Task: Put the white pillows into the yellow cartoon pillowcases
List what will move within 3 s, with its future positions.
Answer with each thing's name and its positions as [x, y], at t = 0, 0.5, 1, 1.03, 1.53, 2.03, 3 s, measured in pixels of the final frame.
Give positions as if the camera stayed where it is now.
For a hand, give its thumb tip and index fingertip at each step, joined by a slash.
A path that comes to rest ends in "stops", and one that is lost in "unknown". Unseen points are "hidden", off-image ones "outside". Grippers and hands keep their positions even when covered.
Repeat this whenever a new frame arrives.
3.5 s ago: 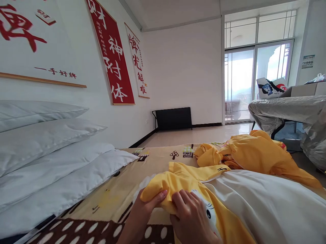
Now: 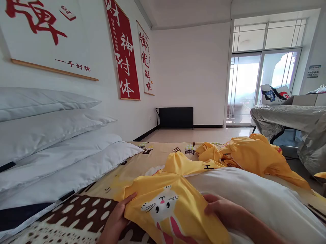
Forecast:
yellow rabbit pillowcase: [171, 203] [170, 206] [169, 210] [170, 210] [184, 200] [182, 202] [175, 206]

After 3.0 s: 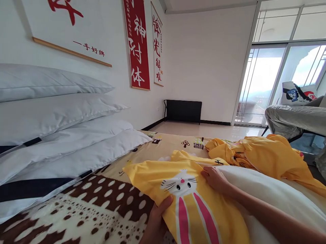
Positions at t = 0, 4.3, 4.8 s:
yellow rabbit pillowcase: [188, 197] [269, 172] [263, 165]
white pillow: [270, 197] [318, 204] hidden
right hand: [202, 175]/[204, 181] [229, 164]/[226, 150] [231, 172]/[231, 174]

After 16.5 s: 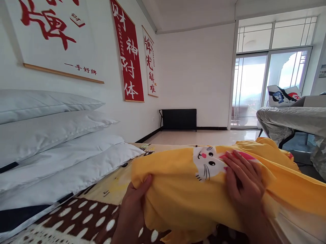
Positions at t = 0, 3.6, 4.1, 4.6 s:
yellow rabbit pillowcase: [206, 186] [181, 225] [180, 218] [169, 220]
white pillow: [288, 227] [272, 215] stops
right hand: [229, 170]/[223, 160] outside outside/[210, 232] [216, 242]/outside

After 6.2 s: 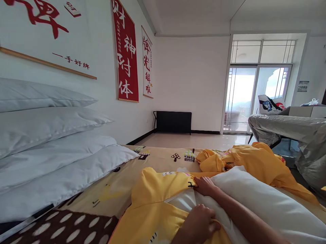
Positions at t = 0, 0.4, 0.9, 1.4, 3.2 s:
yellow rabbit pillowcase: [155, 213] [154, 214] [154, 214] [155, 211] [209, 160]
white pillow: [250, 203] [254, 207] [253, 207] hidden [256, 146]
left hand: [220, 228]/[215, 229] [174, 192]/[181, 182] [182, 188]/[184, 186] [191, 191]/[191, 195] [206, 208]/[213, 179]
right hand: [195, 187]/[195, 182] [196, 182]/[199, 183] [187, 203]/[182, 192] unknown

